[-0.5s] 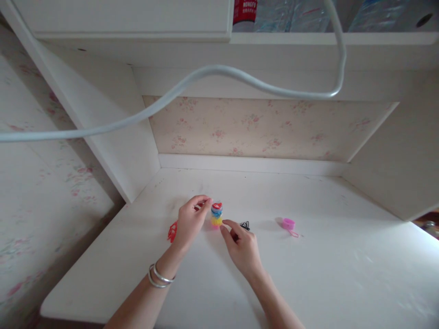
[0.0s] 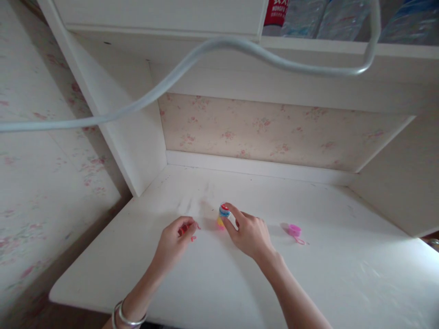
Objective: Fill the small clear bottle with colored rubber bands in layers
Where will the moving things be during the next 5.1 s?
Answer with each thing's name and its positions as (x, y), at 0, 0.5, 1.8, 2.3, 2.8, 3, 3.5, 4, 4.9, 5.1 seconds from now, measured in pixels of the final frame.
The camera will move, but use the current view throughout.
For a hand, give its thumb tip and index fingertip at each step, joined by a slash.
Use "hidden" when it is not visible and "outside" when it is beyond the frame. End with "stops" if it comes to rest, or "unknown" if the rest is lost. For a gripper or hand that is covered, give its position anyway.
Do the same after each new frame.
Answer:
red rubber band: hidden hidden hidden hidden (200, 214) (215, 203) (225, 207) hidden hidden hidden
red rubber band: hidden hidden hidden hidden hidden hidden hidden (190, 235) (226, 213) (236, 204)
left hand: (196, 224)/(196, 225) (181, 238)/(183, 235) (173, 236)/(175, 235) (179, 234)/(181, 236) (195, 213)/(195, 213) (210, 204)/(211, 206) (222, 202)/(224, 205) (196, 213)/(198, 216) (194, 218)/(199, 220) (195, 218)/(200, 217)
right hand: (226, 218)/(226, 206) (221, 217)/(223, 210) (234, 218)/(231, 216) (220, 257)/(217, 266) (205, 253)/(204, 256) (196, 252)/(196, 250) (198, 250)/(196, 250) (193, 242)/(192, 246) (230, 224)/(228, 219) (240, 211)/(238, 207)

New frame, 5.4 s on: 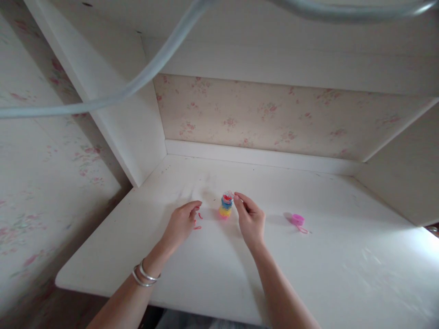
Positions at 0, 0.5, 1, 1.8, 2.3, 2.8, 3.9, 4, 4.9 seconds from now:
red rubber band: hidden (202, 209) (202, 202) (226, 194) (231, 195) hidden hidden hidden hidden
red rubber band: (198, 228) (198, 228) (198, 228) (198, 228) (198, 228) (198, 229) (228, 195) stops
left hand: (195, 209)/(202, 204) (202, 208)/(201, 214) (201, 203)/(202, 200) (224, 192)/(227, 194) (192, 198)/(193, 200) (191, 211)/(195, 208) (190, 207)/(195, 210) (190, 209)/(193, 212) (189, 204)/(190, 207)
right hand: (236, 198)/(234, 195) (235, 199)/(233, 196) (244, 200)/(240, 200) (245, 201)/(240, 201) (204, 237)/(197, 232) (203, 230)/(203, 233) (232, 197)/(228, 198) (232, 197)/(229, 197) (225, 232)/(220, 232)

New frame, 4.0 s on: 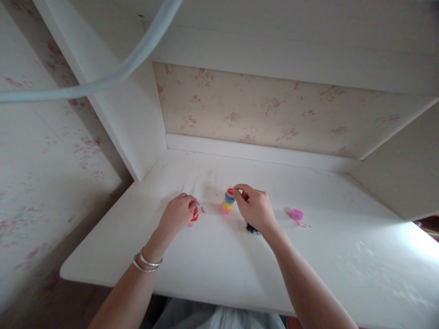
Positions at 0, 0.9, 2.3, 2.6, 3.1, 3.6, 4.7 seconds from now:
red rubber band: hidden (194, 202) (236, 190) (235, 189) (235, 189) hidden hidden
red rubber band: (203, 210) (203, 210) (203, 210) (203, 210) (203, 210) (203, 210) (234, 187)
left hand: (193, 203)/(196, 206) (191, 198)/(193, 201) (233, 185)/(237, 186) (232, 188)/(235, 184) (213, 188)/(216, 187) (185, 224)/(188, 220) (184, 227)/(188, 225)
right hand: (237, 192)/(233, 191) (228, 225)/(223, 225) (227, 229)/(225, 235) (228, 229)/(226, 235) (228, 228)/(224, 234) (209, 226)/(205, 223) (237, 190)/(233, 192)

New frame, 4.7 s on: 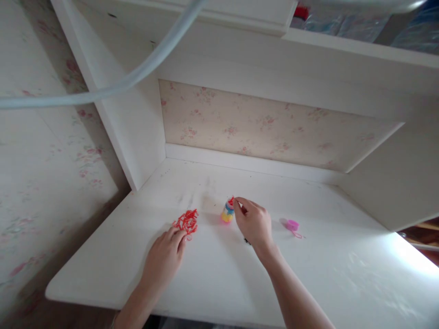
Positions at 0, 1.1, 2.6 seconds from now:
right hand: (237, 201)/(233, 203) (232, 206)/(231, 205) (237, 219)/(233, 218)

